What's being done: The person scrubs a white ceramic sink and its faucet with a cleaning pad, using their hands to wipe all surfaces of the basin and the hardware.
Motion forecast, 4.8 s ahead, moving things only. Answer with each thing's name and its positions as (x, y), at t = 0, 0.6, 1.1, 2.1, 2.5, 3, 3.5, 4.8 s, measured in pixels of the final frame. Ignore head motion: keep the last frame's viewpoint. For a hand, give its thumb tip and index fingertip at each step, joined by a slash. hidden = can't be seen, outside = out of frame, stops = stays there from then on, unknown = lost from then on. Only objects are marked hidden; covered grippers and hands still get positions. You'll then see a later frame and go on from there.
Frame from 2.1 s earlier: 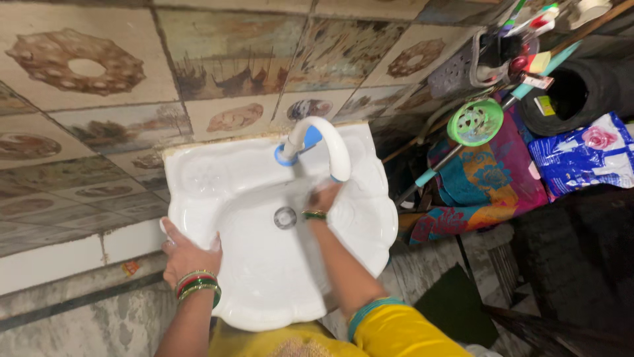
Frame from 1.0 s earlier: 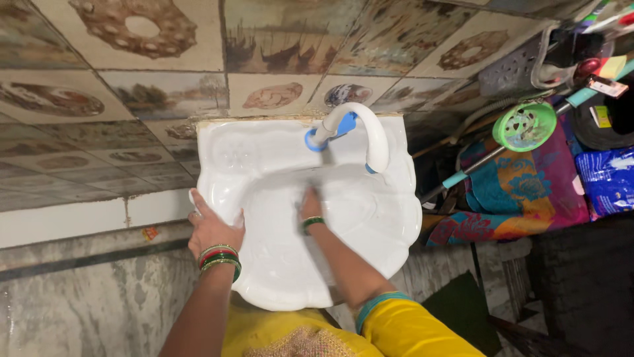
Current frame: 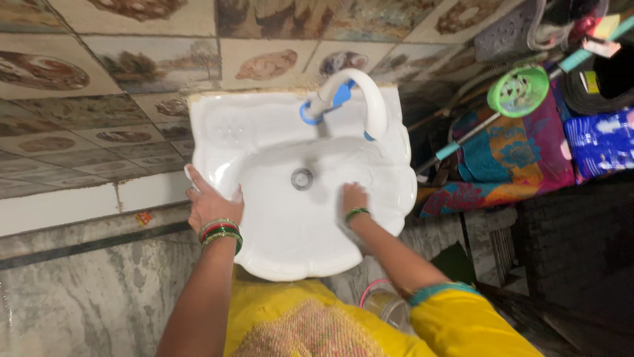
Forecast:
grey-white cleaning pad: (355, 186) (344, 177) (350, 175) (350, 179) (276, 227) (266, 218) (263, 207) (351, 222)
right hand: (343, 199)/(344, 186) (330, 190)/(332, 177) (340, 189)/(341, 177) (347, 183)/(345, 173) (290, 234)/(281, 226) (269, 223)/(260, 209) (269, 216)/(265, 207) (354, 232)/(341, 218)

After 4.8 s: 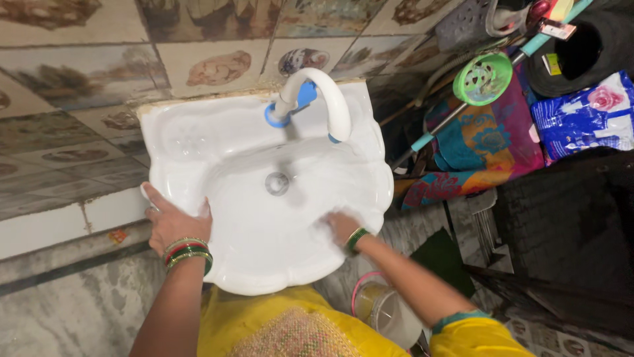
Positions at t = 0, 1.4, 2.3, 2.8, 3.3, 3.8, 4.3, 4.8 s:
grey-white cleaning pad: (328, 222) (338, 137) (304, 136) (257, 153) (187, 170) (168, 180) (180, 164) (291, 62)
left hand: (206, 201)/(136, 181) (210, 203)/(138, 185) (208, 205)/(138, 190) (204, 209)/(134, 194) (205, 213)/(139, 196) (205, 207)/(138, 189) (203, 206)/(136, 186) (200, 205)/(131, 186)
right hand: (332, 231)/(318, 219) (339, 143)/(336, 137) (308, 139)/(308, 127) (264, 154)/(265, 141) (206, 182)/(193, 178) (197, 184)/(180, 174) (199, 184)/(181, 167) (303, 71)/(306, 57)

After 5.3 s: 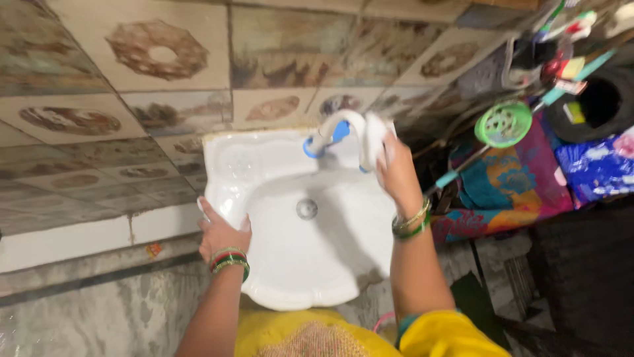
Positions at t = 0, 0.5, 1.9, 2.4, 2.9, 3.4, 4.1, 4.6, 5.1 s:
grey-white cleaning pad: (375, 134) (367, 109) (317, 122) (319, 141) (336, 136) (337, 139) (315, 158) (288, 162) (229, 170)
right hand: (378, 153)/(372, 121) (359, 116)/(356, 99) (329, 118)/(335, 96) (327, 131)/(333, 112) (340, 122)/(345, 104) (340, 121)/(343, 103) (326, 168)/(330, 151) (294, 179)/(292, 159) (236, 192)/(216, 163)

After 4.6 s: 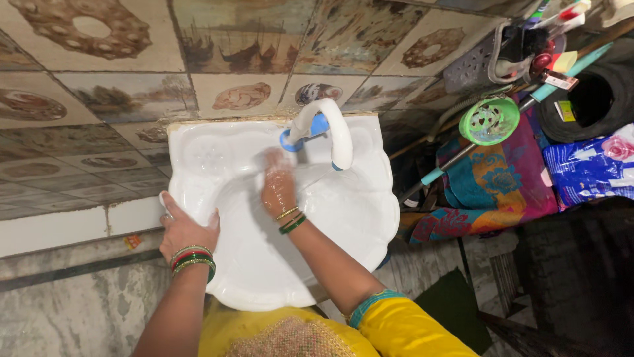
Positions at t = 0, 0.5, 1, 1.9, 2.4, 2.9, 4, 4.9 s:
grey-white cleaning pad: (271, 163) (206, 171) (374, 156) (351, 227) (365, 246) (400, 211) (502, 130) (502, 130)
blue faucet handle: (319, 124) (319, 124) (319, 124) (319, 124) (319, 124) (319, 124) (340, 112) (327, 129)
left hand: (218, 217)/(160, 195) (220, 217)/(164, 194) (219, 215)/(163, 194) (217, 217)/(158, 195) (218, 247)/(205, 209) (225, 238)/(208, 198) (225, 233)/(205, 199) (216, 231)/(199, 191)
right hand: (275, 180)/(273, 160) (212, 193)/(191, 163) (364, 163)/(366, 144) (344, 240)/(335, 223) (358, 254)/(351, 246) (398, 212)/(398, 201) (341, 108)/(335, 112) (327, 163)/(341, 150)

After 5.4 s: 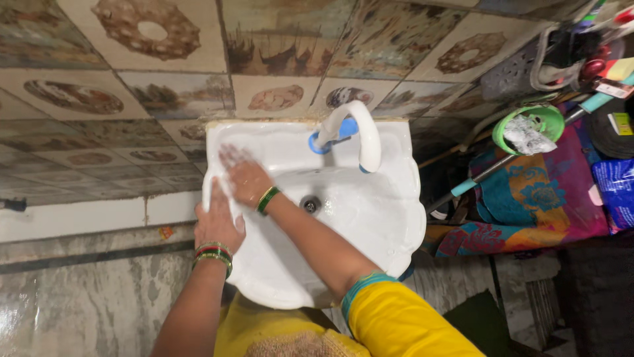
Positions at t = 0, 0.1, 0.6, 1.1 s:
left hand: (240, 220)/(221, 184) (239, 217)/(218, 183) (261, 194)/(257, 153) (268, 241)/(268, 218)
right hand: (227, 182)/(220, 151) (233, 183)/(230, 153) (378, 186)/(394, 152) (269, 266)/(271, 240)

